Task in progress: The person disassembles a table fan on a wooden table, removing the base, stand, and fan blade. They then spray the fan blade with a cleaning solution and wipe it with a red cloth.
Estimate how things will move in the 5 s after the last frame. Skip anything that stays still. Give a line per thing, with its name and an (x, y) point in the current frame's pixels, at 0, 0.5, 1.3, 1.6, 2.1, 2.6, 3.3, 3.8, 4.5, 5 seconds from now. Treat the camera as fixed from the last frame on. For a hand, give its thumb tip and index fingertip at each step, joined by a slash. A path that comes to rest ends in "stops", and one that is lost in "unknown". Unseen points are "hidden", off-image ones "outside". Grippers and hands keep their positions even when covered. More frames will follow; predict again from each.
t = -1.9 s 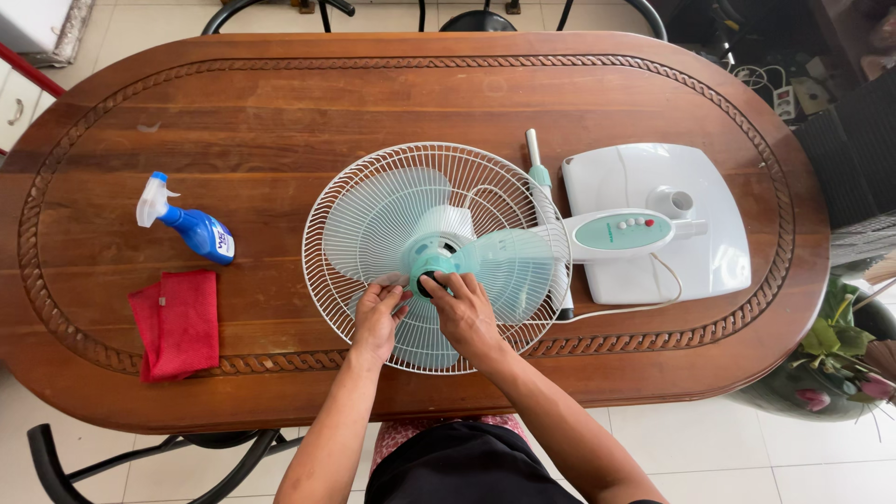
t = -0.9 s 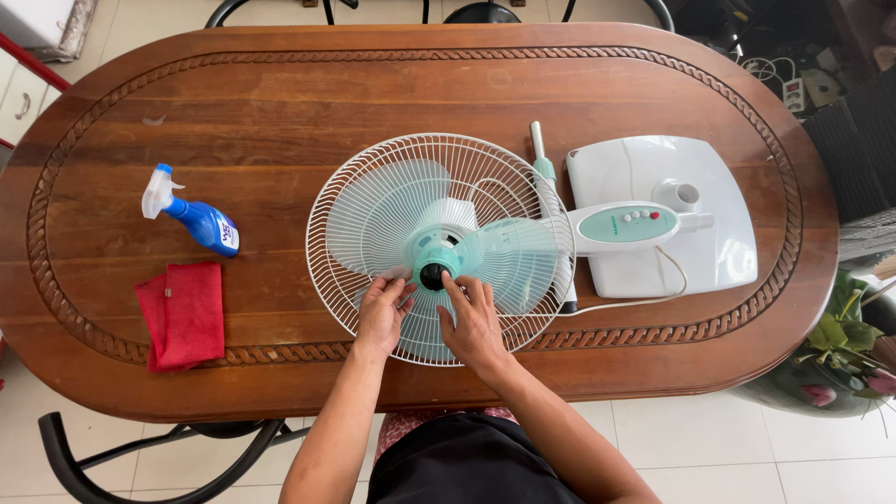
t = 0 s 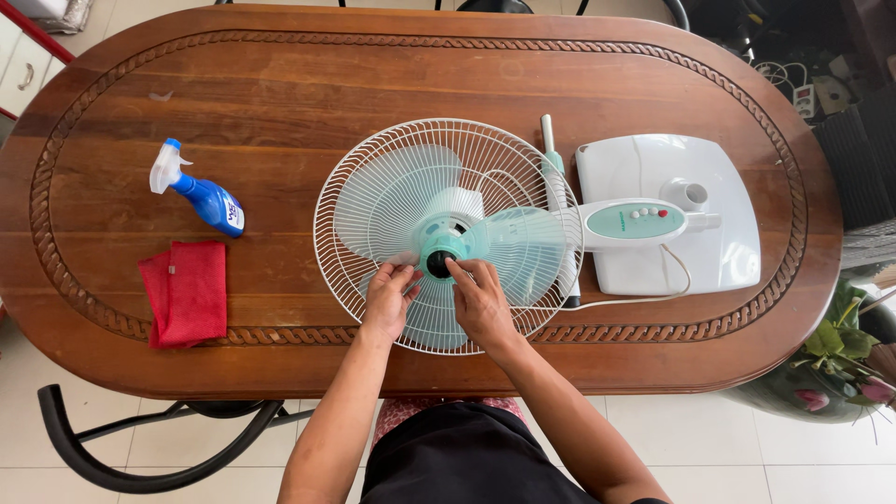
left hand: (408, 267)/(411, 256) (413, 270)/(413, 260) (455, 279)/(439, 253) (450, 277)/(446, 252) (452, 288)/(460, 272) (454, 285)/(455, 273) (448, 289)/(445, 265) (453, 286)/(451, 265) (463, 288)/(469, 279) (458, 290)/(455, 267)
right hand: (457, 286)/(448, 260) (453, 281)/(441, 255) (481, 262)/(474, 237) (492, 263)/(485, 221) (487, 287)/(496, 243) (518, 287)/(526, 256) (501, 326)/(506, 302) (501, 323)/(508, 299) (498, 324)/(503, 303) (497, 324)/(501, 304)

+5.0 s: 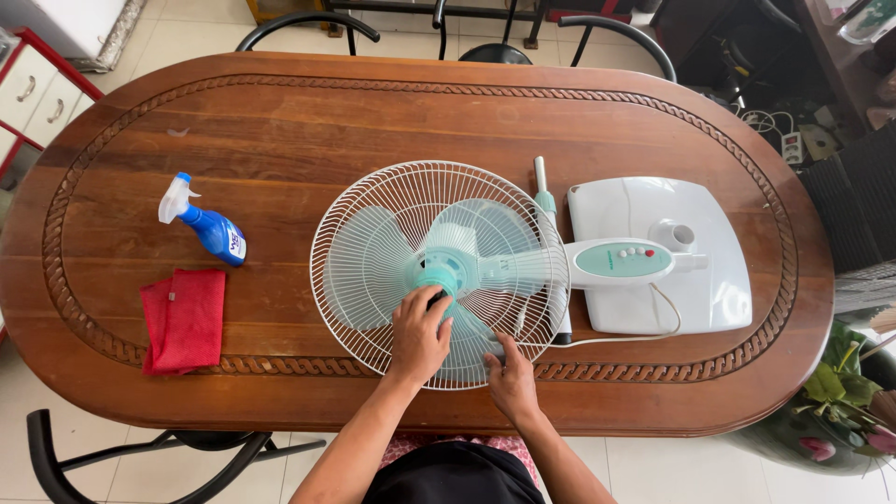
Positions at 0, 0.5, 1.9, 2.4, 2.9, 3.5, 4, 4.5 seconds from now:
left hand: (451, 320)/(448, 297) (451, 318)/(453, 302) (447, 315)/(440, 291) (462, 321)/(468, 306) (443, 315)/(426, 285) (442, 313)/(441, 288) (445, 309)/(424, 287) (450, 317)/(447, 293)
right hand: (489, 355)/(494, 334) (490, 355)/(495, 334) (478, 362)/(476, 356) stops

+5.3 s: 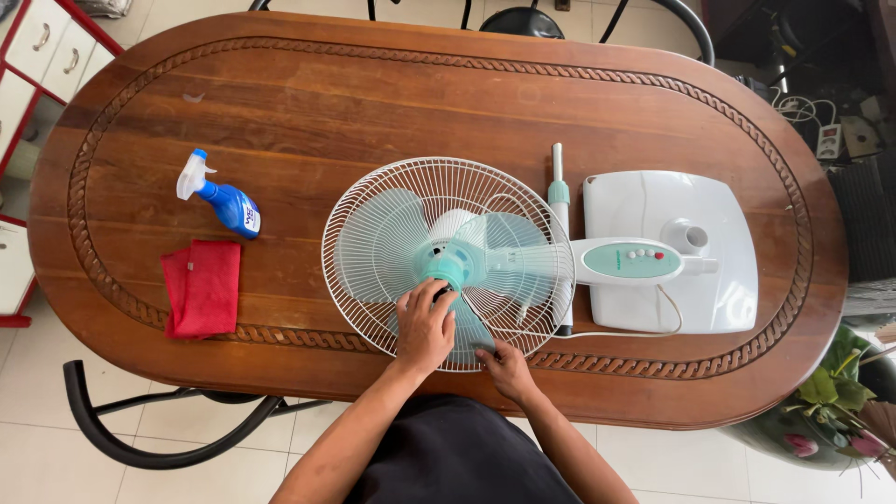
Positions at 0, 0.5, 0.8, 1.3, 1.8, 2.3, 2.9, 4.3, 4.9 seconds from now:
left hand: (452, 312)/(453, 292) (455, 312)/(444, 283) (466, 310)/(469, 294) (450, 308)/(442, 281) (454, 308)/(453, 294) (430, 327)/(428, 301) (431, 333)/(422, 294) (440, 308)/(436, 279) (439, 319)/(426, 280)
right hand: (478, 351)/(474, 345) (477, 351)/(474, 345) (478, 351)/(475, 347) (479, 352)/(476, 344) (492, 340)/(495, 322) (442, 320)/(443, 285) (448, 318)/(449, 289) (453, 325)/(454, 291) (446, 328)/(451, 294)

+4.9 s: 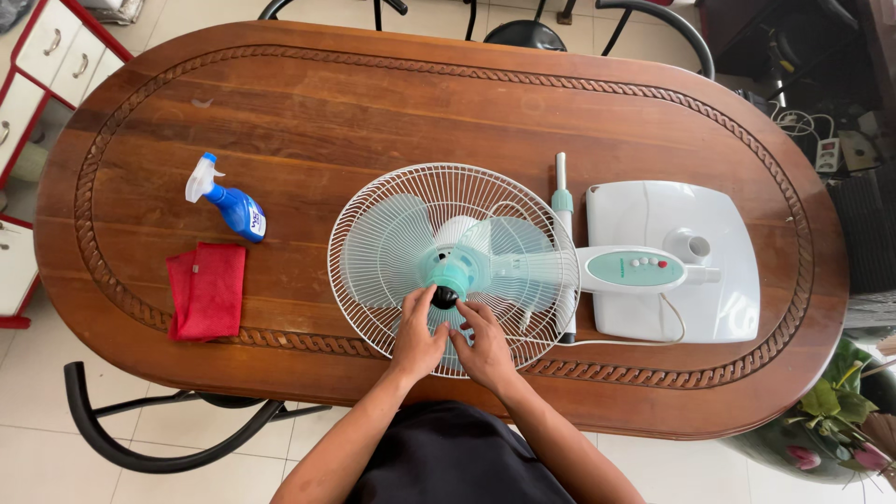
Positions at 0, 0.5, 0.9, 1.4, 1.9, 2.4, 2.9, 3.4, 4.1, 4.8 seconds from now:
black blade-retaining knob: (444, 297) (447, 294) (443, 297) (408, 331) (312, 365) (266, 322) (272, 315) (274, 319) (279, 313) (279, 313)
left hand: (446, 322)/(433, 284) (449, 316)/(445, 282) (450, 314)/(451, 286) (415, 346)/(420, 319) (326, 371)/(314, 351) (284, 332)/(274, 312) (283, 327)/(285, 309) (288, 336)/(290, 311) (440, 328)/(431, 283) (464, 309)/(428, 271)
right hand: (453, 331)/(458, 298) (453, 333)/(460, 295) (452, 337)/(447, 312) (436, 363)/(425, 342) (422, 364)/(414, 348) (398, 334)/(398, 318) (375, 327)/(381, 312) (439, 315)/(470, 279) (514, 323)/(548, 306) (536, 309)/(542, 299)

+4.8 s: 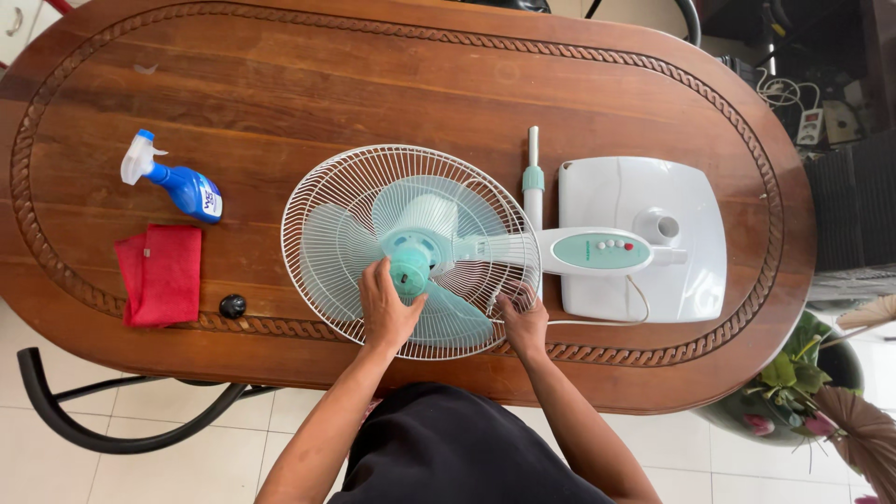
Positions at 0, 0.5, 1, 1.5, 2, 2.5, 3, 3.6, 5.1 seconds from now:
translucent teal fan blade: (410, 269) (407, 269) (407, 273) (416, 271) (415, 266) (416, 267) (380, 312) (358, 322) (405, 295)
white fan body with wire grille: (472, 248) (468, 246) (467, 250) (470, 250) (465, 253) (467, 250) (476, 216) (484, 167) (499, 137)
left hand: (425, 294)/(387, 256) (419, 292)/(386, 258) (418, 298)/(389, 261) (418, 305)/(397, 260) (429, 295)/(398, 259) (428, 291)/(402, 261) (398, 320)/(368, 295) (377, 326)/(346, 306) (410, 312)/(387, 283)
right hand: (499, 294)/(506, 283) (499, 293)/(507, 294) (502, 292)/(509, 294) (503, 295)/(512, 294) (499, 287)/(510, 272) (502, 275)/(510, 271) (505, 240)/(510, 239) (511, 192)/(516, 196) (508, 321)/(473, 327)

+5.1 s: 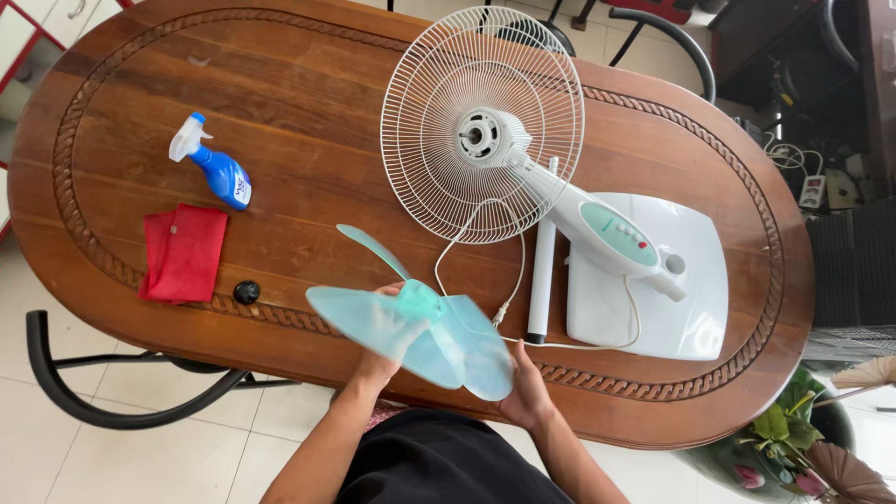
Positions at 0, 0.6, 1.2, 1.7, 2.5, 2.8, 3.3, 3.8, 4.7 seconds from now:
black blade-retaining knob: (246, 293) (246, 293) (246, 293) (246, 293) (246, 293) (246, 293) (254, 296) (255, 284) (255, 265)
translucent teal fan blade: (419, 308) (427, 295) (399, 298) (383, 301) (390, 307) (373, 303) (367, 298) (366, 294) (361, 287)
left hand: (424, 325)/(405, 294) (308, 316)/(333, 311) (310, 320)/(312, 311) (288, 315)/(291, 306) (288, 343)/(283, 325) (256, 327)/(234, 290) (263, 311)/(263, 283) (258, 295)/(256, 273) (221, 288)/(184, 262)
right hand: (515, 345)/(480, 348) (502, 350)/(495, 335) (456, 353)/(451, 349) (427, 363)/(430, 366) (427, 365)/(467, 354) (380, 338)/(397, 304) (368, 321)/(369, 283) (365, 317)/(364, 276) (366, 311)/(359, 271)

